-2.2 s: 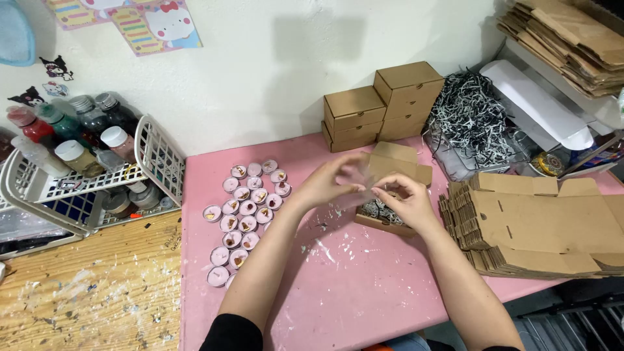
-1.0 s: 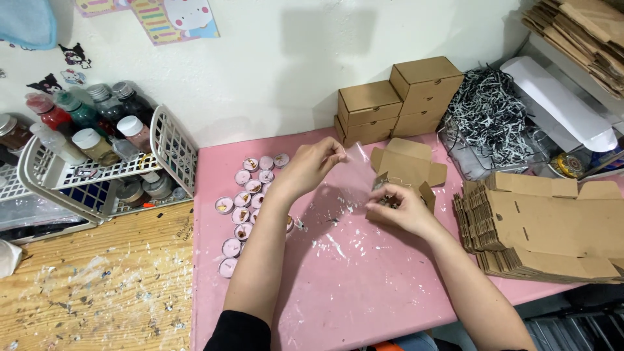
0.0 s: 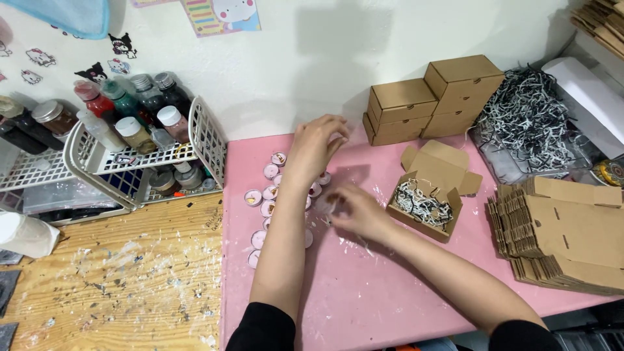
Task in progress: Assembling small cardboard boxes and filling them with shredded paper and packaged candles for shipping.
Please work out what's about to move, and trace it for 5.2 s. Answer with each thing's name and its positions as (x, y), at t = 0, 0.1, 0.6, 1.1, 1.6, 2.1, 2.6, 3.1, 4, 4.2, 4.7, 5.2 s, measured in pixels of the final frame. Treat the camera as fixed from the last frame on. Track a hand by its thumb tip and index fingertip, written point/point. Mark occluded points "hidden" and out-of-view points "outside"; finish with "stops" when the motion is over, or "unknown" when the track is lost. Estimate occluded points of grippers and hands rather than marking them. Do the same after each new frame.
small brown cardboard box: (429, 197) (429, 197) (429, 197) (429, 197) (429, 197) (431, 202) (436, 200) (435, 196) (429, 190) (426, 189) (423, 188) (425, 181)
clear plastic bag: (349, 135) (355, 140) (378, 190) (381, 199) (424, 173) (415, 202) (419, 209) (422, 210) (417, 194) (412, 196) hidden hidden
pink tealight candle: (324, 205) (352, 180) (387, 165) (381, 210) (429, 190) (431, 210) (436, 218) (436, 218) (428, 198) hidden hidden hidden
left hand: (344, 141)/(345, 135) (347, 146)/(348, 144) (377, 190)/(383, 183) (385, 185)/(386, 181) (408, 161)/(400, 138) (393, 233)/(397, 168) (410, 234)/(394, 172) (415, 236)/(404, 183) (412, 217)/(387, 166) (409, 213)/(385, 169) (400, 191)/(388, 167) (398, 189)/(387, 160)
right hand: (331, 220)/(328, 197) (353, 202)/(358, 174) (399, 179)/(377, 153) (406, 179)/(392, 160) (437, 188)/(435, 171) (436, 206)/(428, 196) (442, 199)/(447, 183) (454, 196)/(448, 194) (427, 208)/(447, 175) (439, 194)/(448, 171) (430, 203)/(437, 177) (438, 193)/(442, 168)

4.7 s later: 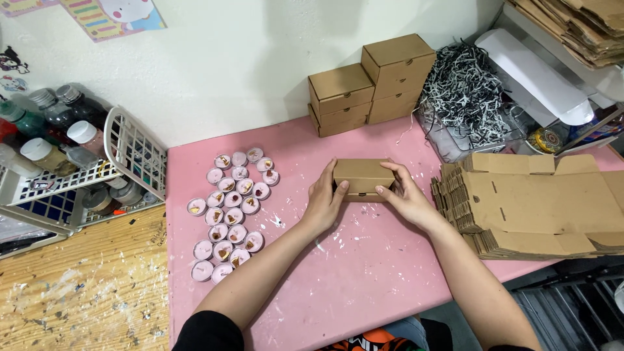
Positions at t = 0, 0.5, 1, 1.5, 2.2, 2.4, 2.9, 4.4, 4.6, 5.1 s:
small brown cardboard box: (364, 178) (363, 171) (361, 166) (366, 166) (338, 68) stops
small brown cardboard box: (541, 203) (541, 203) (541, 203) (541, 203) (541, 203) (541, 203) (541, 203) (364, 185) (357, 190) (340, 181)
left hand: (346, 182)/(333, 159) (343, 181)/(330, 153) (343, 182)/(322, 149) (362, 199)/(331, 157) (335, 85)/(298, 63) (330, 86)/(302, 64) (351, 108)/(316, 82) (341, 194)/(330, 162) (330, 187)/(315, 159) (296, 192)/(288, 156)
right hand: (378, 190)/(383, 163) (383, 179)/(386, 153) (388, 176)/(390, 157) (405, 166)/(399, 164) (395, 85)/(392, 50) (397, 90)/(387, 56) (423, 95)/(438, 75) (379, 175)/(361, 192) (419, 156)/(397, 156) (403, 212)/(385, 148)

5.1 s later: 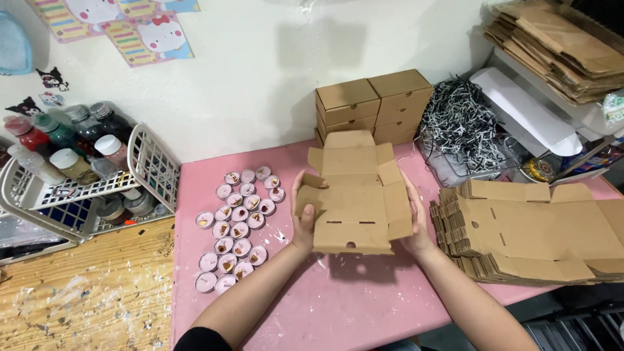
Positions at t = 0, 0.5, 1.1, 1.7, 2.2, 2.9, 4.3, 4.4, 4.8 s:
small brown cardboard box: (355, 198) (366, 201) (358, 196) (362, 187) (368, 194) (358, 199) (380, 202) (370, 202) (370, 202)
left hand: (311, 207)/(304, 173) (332, 252)/(325, 177) (336, 215)/(333, 188) (340, 212)/(336, 190) (341, 215)/(341, 191) (352, 214)/(346, 192) (389, 196)/(385, 176) (413, 180)/(411, 163) (453, 156)/(454, 119)
right hand: (415, 229)/(397, 169) (400, 205)/(390, 174) (390, 204)/(386, 186) (373, 215)/(376, 201) (370, 217)/(367, 211) (379, 214)/(390, 185) (473, 149)/(484, 124) (459, 159)/(461, 127) (467, 135)/(469, 130)

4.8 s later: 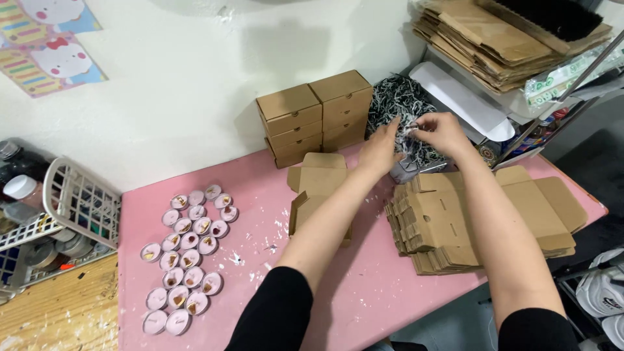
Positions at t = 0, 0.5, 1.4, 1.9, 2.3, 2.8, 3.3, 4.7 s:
small brown cardboard box: (314, 203) (314, 203) (314, 203) (314, 203) (314, 203) (314, 203) (314, 203) (320, 220)
bunch of black and white shredded paper: (406, 137) (404, 140) (393, 138) (327, 153) (318, 188) (325, 209) (317, 221) (332, 229)
left hand: (402, 155)/(398, 120) (395, 146)/(397, 128) (377, 137)/(385, 128) (316, 154)/(325, 145) (312, 187)/(318, 179) (316, 221)/(317, 204) (303, 230)/(308, 203) (340, 235)/(332, 230)
right hand: (413, 134)/(415, 129) (405, 168)/(404, 141) (399, 153)/(401, 128) (412, 141)/(416, 129) (333, 195)/(327, 189) (346, 201)/(340, 192) (337, 206)/(334, 199) (387, 177)/(380, 162)

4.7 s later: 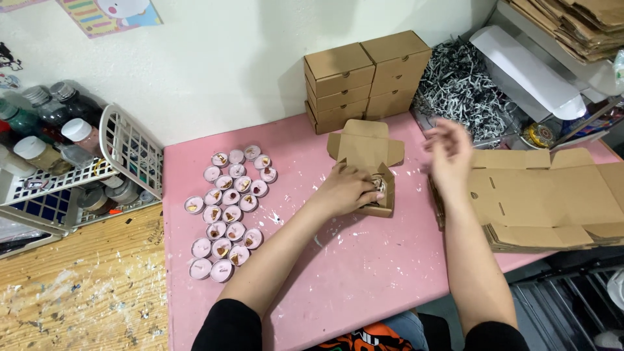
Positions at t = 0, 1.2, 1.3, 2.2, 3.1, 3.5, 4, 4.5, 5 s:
small brown cardboard box: (365, 177) (360, 175) (360, 175) (356, 182) (356, 182) (356, 182) (356, 182) (352, 171) (351, 183)
bunch of black and white shredded paper: (376, 187) (368, 185) (369, 186) (344, 191) stops
clear plastic bag: hidden (452, 116) (452, 106) (348, 138) (350, 172) (354, 189) (334, 162) (285, 128) (278, 130)
left hand: (381, 195)/(371, 191) (381, 192)/(358, 200) (381, 191)/(358, 199) (337, 131)/(346, 132) (359, 163)/(361, 146) (356, 172)/(353, 162) (323, 155)/(319, 150) (281, 132)/(275, 126) (273, 134)/(272, 129)
right hand: (438, 140)/(433, 123) (449, 113)/(456, 110) (460, 103)/(463, 99) (342, 184)/(341, 161) (372, 168)/(374, 166) (370, 179)/(369, 171) (355, 188)/(352, 187) (331, 207)/(329, 192) (260, 250)/(258, 216)

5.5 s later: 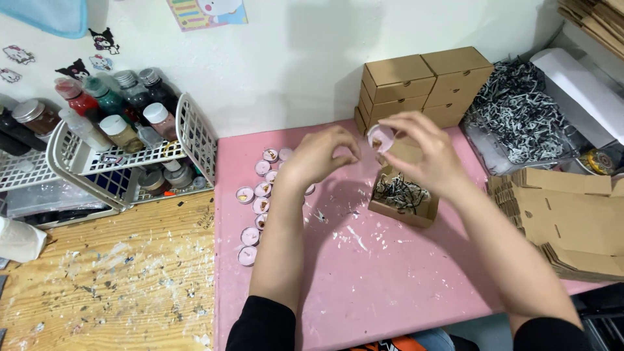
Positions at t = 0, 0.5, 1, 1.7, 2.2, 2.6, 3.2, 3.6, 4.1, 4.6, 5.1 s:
small brown cardboard box: (406, 189) (406, 189) (406, 189) (406, 189) (406, 189) (406, 189) (413, 193) (414, 192) (408, 189) (395, 180) (391, 179)
bunch of black and white shredded paper: (401, 193) (401, 193) (401, 193) (401, 193) (401, 193) (401, 193) (401, 193) (401, 193) (405, 189) (388, 182) hidden
clear plastic bag: (359, 168) (375, 192) (379, 185) (418, 154) (417, 154) (408, 183) (404, 204) (404, 204) (397, 194) (384, 185) hidden
pink tealight candle: (380, 138) (376, 202) (379, 195) (415, 169) (406, 168) (418, 191) (414, 211) (414, 211) (408, 201) (393, 187) hidden
left hand: (354, 162)/(354, 156) (369, 182)/(374, 178) (383, 168)/(382, 162) (403, 174)/(404, 153) (401, 159)/(399, 150) (380, 203)/(373, 151) (385, 228)/(371, 170) (387, 231)/(379, 181) (386, 220)/(357, 162) (377, 208)/(353, 163) (377, 201)/(351, 163)
right hand: (381, 152)/(383, 120) (395, 174)/(372, 153) (397, 189)/(383, 156) (426, 160)/(421, 154) (421, 165)/(417, 153) (420, 176)/(420, 157) (405, 183)/(405, 167) (436, 187)/(430, 191) (423, 174)/(440, 158) (400, 199)/(415, 160) (401, 181)/(405, 162)

